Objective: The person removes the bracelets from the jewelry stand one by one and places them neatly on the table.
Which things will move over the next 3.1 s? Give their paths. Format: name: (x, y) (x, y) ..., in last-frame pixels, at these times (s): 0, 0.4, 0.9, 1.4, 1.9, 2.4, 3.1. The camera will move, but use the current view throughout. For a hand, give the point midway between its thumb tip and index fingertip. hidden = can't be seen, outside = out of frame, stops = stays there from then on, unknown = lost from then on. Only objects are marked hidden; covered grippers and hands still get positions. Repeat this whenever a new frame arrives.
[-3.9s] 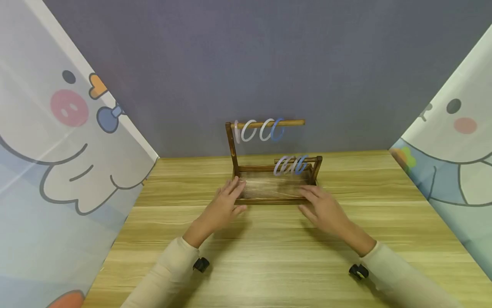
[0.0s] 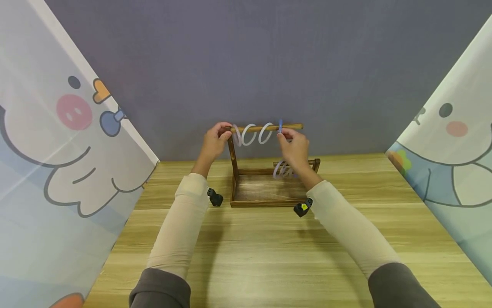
blue bangle bracelet: (281, 130) (290, 130) (301, 128) (305, 129) (307, 129) (306, 129) (292, 145)
right hand: (279, 131) (289, 129) (302, 128) (305, 129) (308, 130) (307, 132) (291, 153)

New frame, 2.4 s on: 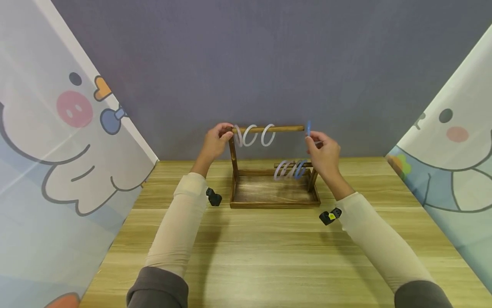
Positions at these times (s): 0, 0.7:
blue bangle bracelet: (308, 131) (295, 146)
right hand: (309, 134) (293, 154)

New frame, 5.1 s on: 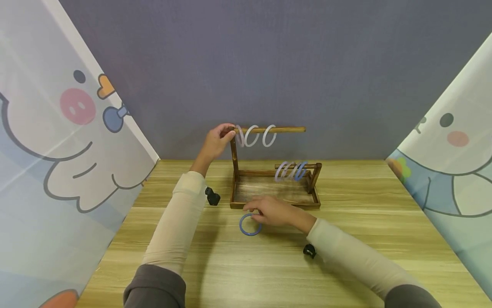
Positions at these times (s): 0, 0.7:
right hand: (246, 218) (258, 165)

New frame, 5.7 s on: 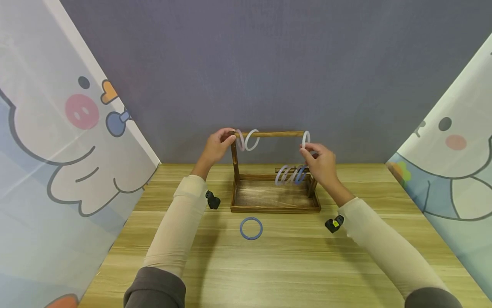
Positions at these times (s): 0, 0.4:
white bangle bracelet: (306, 141) (300, 151)
right hand: (302, 148) (297, 161)

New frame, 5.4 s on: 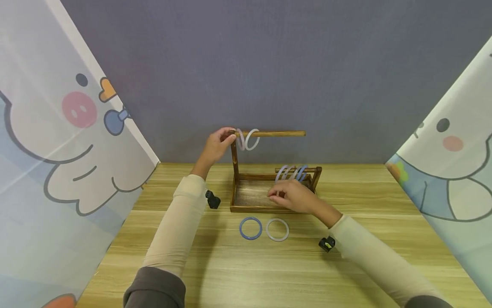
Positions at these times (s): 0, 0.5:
right hand: (268, 202) (263, 176)

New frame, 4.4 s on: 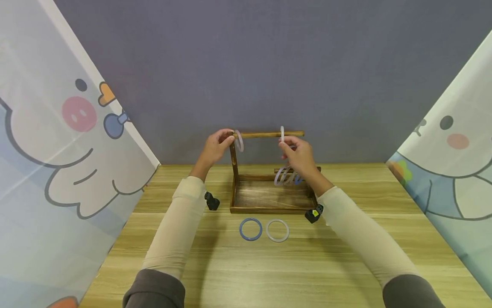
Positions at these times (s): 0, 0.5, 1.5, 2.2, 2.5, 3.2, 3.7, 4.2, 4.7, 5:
white bangle bracelet: (282, 137) (294, 136) (310, 138) (306, 164) (302, 179) (297, 212) (298, 227) (301, 229) stops
right hand: (279, 141) (291, 140) (307, 144) (305, 176) (305, 192) (304, 230) (305, 246) (307, 248) (309, 247) (311, 245)

